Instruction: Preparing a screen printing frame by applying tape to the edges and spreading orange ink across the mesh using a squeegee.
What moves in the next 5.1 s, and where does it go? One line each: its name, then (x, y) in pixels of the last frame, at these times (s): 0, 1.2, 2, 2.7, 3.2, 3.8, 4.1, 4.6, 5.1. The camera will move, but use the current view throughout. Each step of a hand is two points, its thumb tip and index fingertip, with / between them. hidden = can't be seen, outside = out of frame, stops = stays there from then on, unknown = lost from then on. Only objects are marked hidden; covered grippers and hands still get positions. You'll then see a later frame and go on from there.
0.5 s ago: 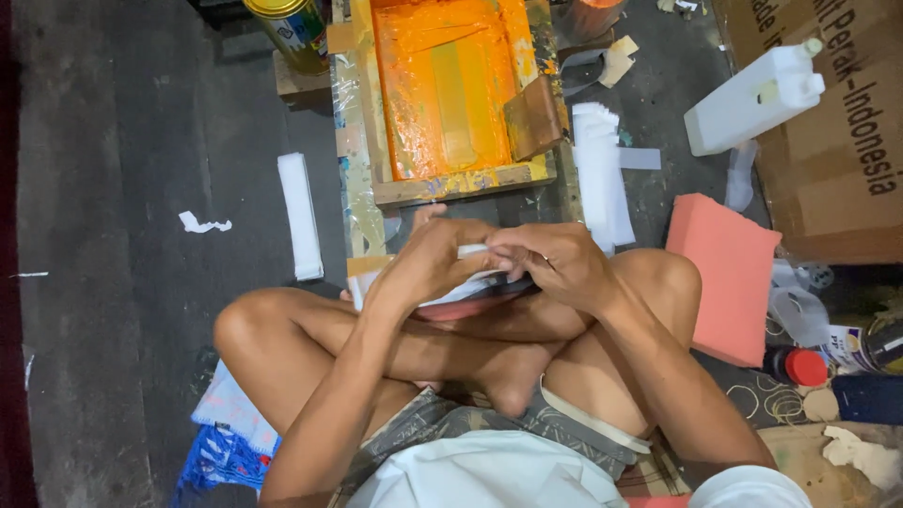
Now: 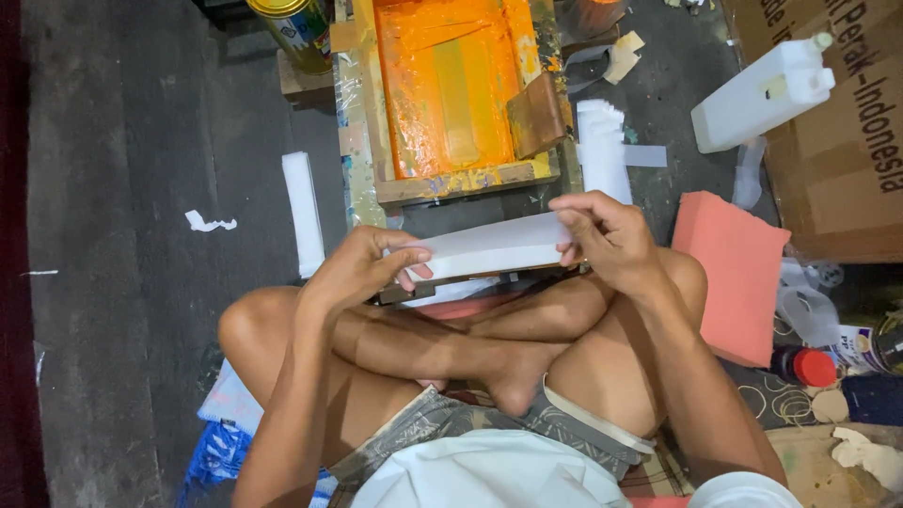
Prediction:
translucent plastic strip: hidden (500, 228) (530, 225) (540, 194) (530, 272) (467, 156) (463, 144) stops
wooden screen printing frame with orange ink: (451, 87) (451, 87) (451, 87) (451, 87) (451, 87) (444, 29) (443, 10) stops
left hand: (426, 257)/(437, 254) (471, 244)/(479, 246) (445, 235)/(455, 230) (445, 243)/(449, 237) (387, 204)/(375, 187) (350, 122)/(335, 104) (340, 95)/(330, 77) (337, 88)/(330, 71) (342, 99)/(329, 78)
right hand: (566, 215)/(554, 208) (542, 216)/(531, 207) (480, 225)/(461, 219) (537, 188)/(534, 179) (508, 236)/(503, 235) (470, 216)/(467, 198) (472, 211)/(466, 198) stops

